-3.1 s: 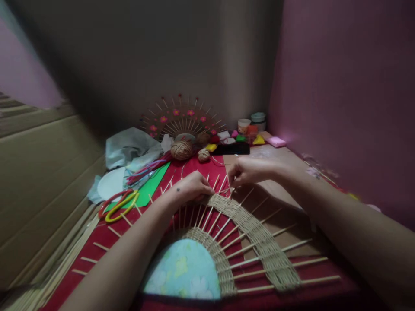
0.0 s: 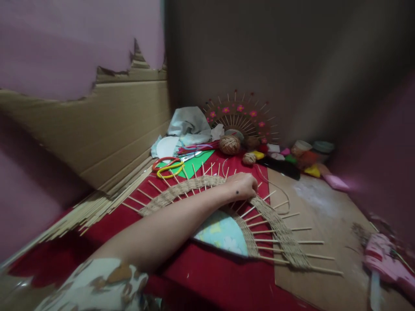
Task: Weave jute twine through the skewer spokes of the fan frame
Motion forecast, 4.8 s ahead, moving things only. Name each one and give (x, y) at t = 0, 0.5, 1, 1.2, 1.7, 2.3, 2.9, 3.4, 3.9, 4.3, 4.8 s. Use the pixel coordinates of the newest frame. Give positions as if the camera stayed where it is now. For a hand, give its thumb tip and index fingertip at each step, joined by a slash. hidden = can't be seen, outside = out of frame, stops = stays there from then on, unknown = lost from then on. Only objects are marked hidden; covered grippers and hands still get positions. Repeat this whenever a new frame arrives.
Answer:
jute twine strand: (280, 190) (275, 188) (275, 183) (276, 183) (276, 183) (285, 199) (284, 198) (286, 200) (285, 197) (275, 198) (278, 202)
left hand: (254, 195)/(256, 193) (250, 181)/(255, 177) (258, 193)/(261, 180) (259, 192)/(262, 181) (265, 196)/(264, 191) (264, 196)/(261, 196) (278, 202)/(272, 203) (274, 201)/(268, 202) (274, 202)/(269, 203) (266, 185)/(262, 187) (261, 202)/(262, 199)

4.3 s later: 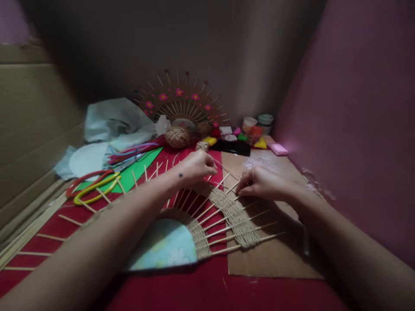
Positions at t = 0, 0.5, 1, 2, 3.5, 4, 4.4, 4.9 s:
jute twine strand: (226, 185) (228, 189) (236, 194) hidden (241, 163) (240, 185) (250, 199) (252, 198)
small jute twine ball: (202, 147) (202, 147) (202, 147) hidden (196, 138) stops
left hand: (215, 175)/(213, 178) (212, 194)/(215, 190) (230, 195)/(228, 194) (232, 194)/(231, 197) (231, 195)/(232, 197) (231, 195)/(232, 197) (229, 194)/(231, 197) (228, 194)/(234, 195)
right hand: (241, 193)/(236, 195) (238, 199)/(230, 201) (247, 196)/(242, 199) unknown

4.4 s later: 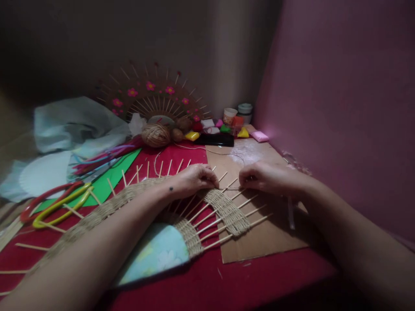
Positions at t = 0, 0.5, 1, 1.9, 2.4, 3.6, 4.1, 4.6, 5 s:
woven skewer fan frame with blue floral center: (150, 219) (152, 217) (151, 215) (151, 216) (153, 213) (155, 215) (155, 215) (156, 214) (161, 215)
jute twine strand: (237, 188) (240, 187) (239, 186) (242, 186) (246, 187) (256, 199) stops
left hand: (216, 186)/(219, 190) (215, 187)/(221, 187) (214, 183)/(217, 184) (238, 194)/(232, 197) (232, 194)/(230, 200) (237, 198)/(242, 203) (244, 203)/(249, 199) (238, 201)/(242, 191) (252, 208)/(247, 212)
right hand: (246, 184)/(245, 189) (248, 182)/(247, 187) (248, 181)/(247, 186) (253, 183)/(248, 188) (256, 183)/(252, 188) (267, 205)/(261, 207) (270, 201)/(263, 205) stops

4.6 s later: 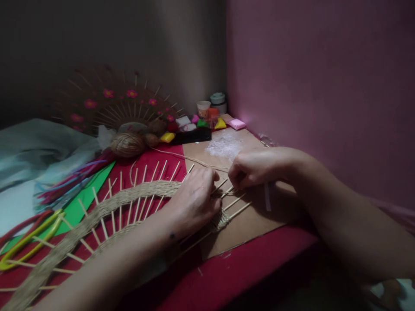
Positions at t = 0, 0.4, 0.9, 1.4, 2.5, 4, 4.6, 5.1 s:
woven skewer fan frame with blue floral center: (122, 231) (128, 230) (128, 227) (128, 227) (115, 236) (117, 236) (117, 242) (121, 242)
jute twine strand: (230, 190) (232, 189) (239, 188) (233, 198) (237, 213) (175, 161) (158, 148) (167, 141)
left hand: (215, 195)/(218, 185) (229, 200)/(226, 205) (219, 196)/(220, 202) (222, 194)/(221, 194) (201, 241)/(210, 210) (204, 236)/(197, 210) (205, 234)/(195, 215) (207, 234)/(195, 213)
right hand: (246, 186)/(242, 192) (244, 189)/(239, 193) (247, 186)/(244, 188) (244, 200)/(240, 204) (250, 219)/(246, 223) (174, 161)/(179, 163) (151, 146)/(155, 148) (156, 102)/(150, 96)

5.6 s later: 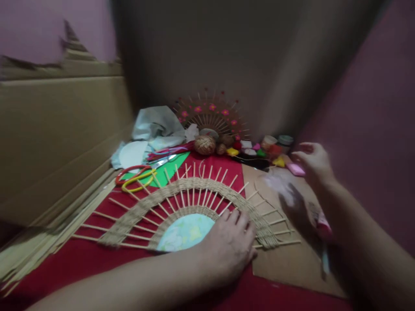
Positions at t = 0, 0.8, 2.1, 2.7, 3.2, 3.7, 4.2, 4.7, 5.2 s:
woven skewer fan frame with blue floral center: (191, 210) (196, 210) (200, 205) (204, 195) (182, 173) (192, 138) (205, 140) (211, 157) (217, 156)
jute twine strand: (265, 175) (286, 201) (286, 201) (286, 201) (286, 201) (274, 185) (271, 183) (268, 189) (269, 190)
left hand: (259, 252)/(252, 232) (259, 252)/(253, 234) (220, 265)/(219, 252) (228, 220)/(233, 226) (224, 221)/(223, 222) (223, 182)/(225, 180) (219, 175)/(219, 170) (221, 179)/(226, 182) (271, 183)/(270, 186)

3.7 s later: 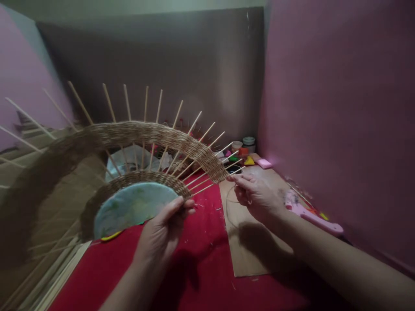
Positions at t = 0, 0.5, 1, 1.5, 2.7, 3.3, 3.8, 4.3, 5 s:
woven skewer fan frame with blue floral center: (139, 177) (162, 170) (175, 182) (175, 181) (172, 184) (173, 187) (172, 189) (171, 193) (170, 193)
jute twine strand: (231, 188) (230, 187) (230, 192) (229, 193) (247, 188) (242, 192) (239, 194) (242, 191) (238, 193)
left hand: (182, 202)/(180, 200) (185, 195)/(182, 192) (191, 198)/(194, 199) (228, 188)/(228, 190) (230, 199)/(231, 197) (229, 204)/(227, 203) (230, 210)/(228, 208) (230, 217)/(230, 215) (229, 221)/(229, 219)
right hand: (235, 176)/(233, 180) (234, 180)/(239, 184) (231, 189)/(233, 195) (229, 192)/(227, 199) (247, 185)/(253, 190) (243, 190)/(248, 193) (237, 193)/(243, 193) (241, 190)/(249, 194) (237, 187)/(243, 192)

